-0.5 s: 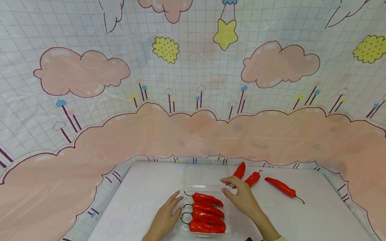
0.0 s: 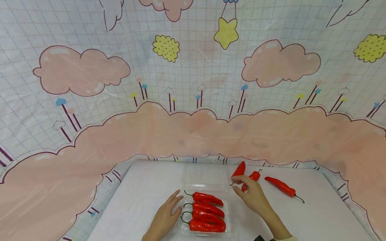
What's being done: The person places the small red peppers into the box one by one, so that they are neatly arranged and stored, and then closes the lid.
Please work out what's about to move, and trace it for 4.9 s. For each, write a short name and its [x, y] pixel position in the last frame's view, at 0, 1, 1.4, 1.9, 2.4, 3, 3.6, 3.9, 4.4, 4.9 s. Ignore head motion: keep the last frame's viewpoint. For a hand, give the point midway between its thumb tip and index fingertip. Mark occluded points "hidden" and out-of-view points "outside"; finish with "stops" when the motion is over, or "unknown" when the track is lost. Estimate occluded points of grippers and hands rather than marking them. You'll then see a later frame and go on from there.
red pepper: [282, 187] [282, 187] [282, 187] [282, 187] [282, 187] [281, 186] [277, 189] [276, 190] [273, 190] [272, 191]
right hand: [228, 183] [257, 183] [266, 183] [276, 183] [285, 182] [287, 184] [282, 187] [278, 188] [272, 190] [268, 190]

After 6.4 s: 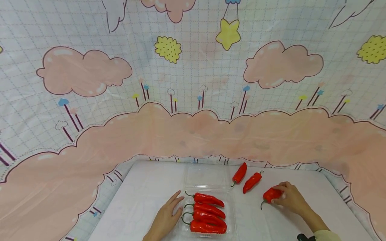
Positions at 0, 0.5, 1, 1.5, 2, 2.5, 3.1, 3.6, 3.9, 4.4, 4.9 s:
red pepper: [273, 194] [272, 196] [270, 197] [272, 195] [271, 192] [267, 190] [260, 191] [250, 192] [245, 193] [235, 195] [228, 196]
right hand: [267, 195] [266, 197] [264, 199] [266, 197] [266, 194] [260, 191] [252, 190] [243, 192] [238, 193] [229, 195] [221, 196]

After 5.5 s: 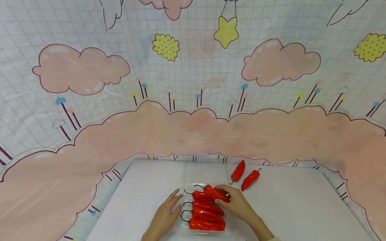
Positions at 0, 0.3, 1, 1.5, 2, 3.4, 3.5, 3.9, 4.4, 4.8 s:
red pepper: [215, 194] [211, 195] [208, 199] [208, 200] [211, 201] stops
right hand: [210, 195] [206, 197] [202, 201] [203, 200] [208, 193] [231, 181] [233, 180] [240, 177] [246, 176] [249, 176]

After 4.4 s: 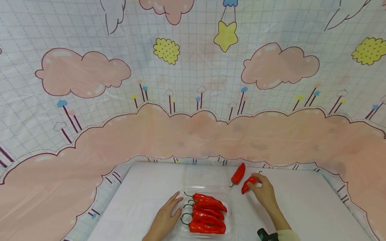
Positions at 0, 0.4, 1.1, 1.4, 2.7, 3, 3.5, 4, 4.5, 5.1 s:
red pepper: [250, 183] [250, 182] [250, 182] [250, 183] [258, 191] [259, 193] [259, 193] [258, 191] [256, 189] [254, 187]
right hand: [246, 178] [250, 178] [252, 176] [252, 177] [254, 179] [254, 179] [254, 177] [254, 177] [254, 174] [252, 172]

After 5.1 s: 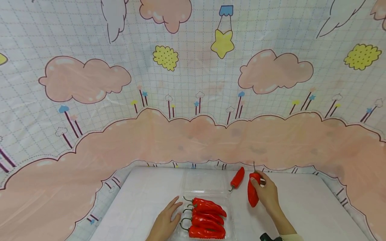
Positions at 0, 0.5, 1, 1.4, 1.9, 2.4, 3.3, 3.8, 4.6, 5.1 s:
red pepper: [253, 190] [248, 190] [243, 193] [239, 196] [232, 199] [225, 203] [220, 207] [217, 211] [211, 219] [208, 223]
right hand: [251, 176] [247, 176] [240, 178] [235, 180] [226, 183] [219, 188] [210, 194] [207, 201] [198, 215] [194, 222]

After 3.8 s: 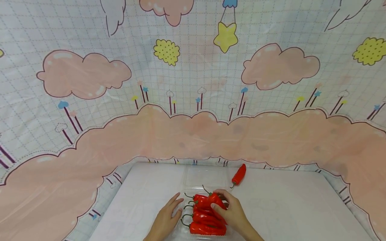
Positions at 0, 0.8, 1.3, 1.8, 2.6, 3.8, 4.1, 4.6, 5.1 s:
red pepper: [218, 208] [212, 216] [209, 220] [208, 222] stops
right hand: [208, 198] [199, 212] [195, 219] [194, 221] [201, 209] [224, 189] [227, 186] [231, 182] [235, 179]

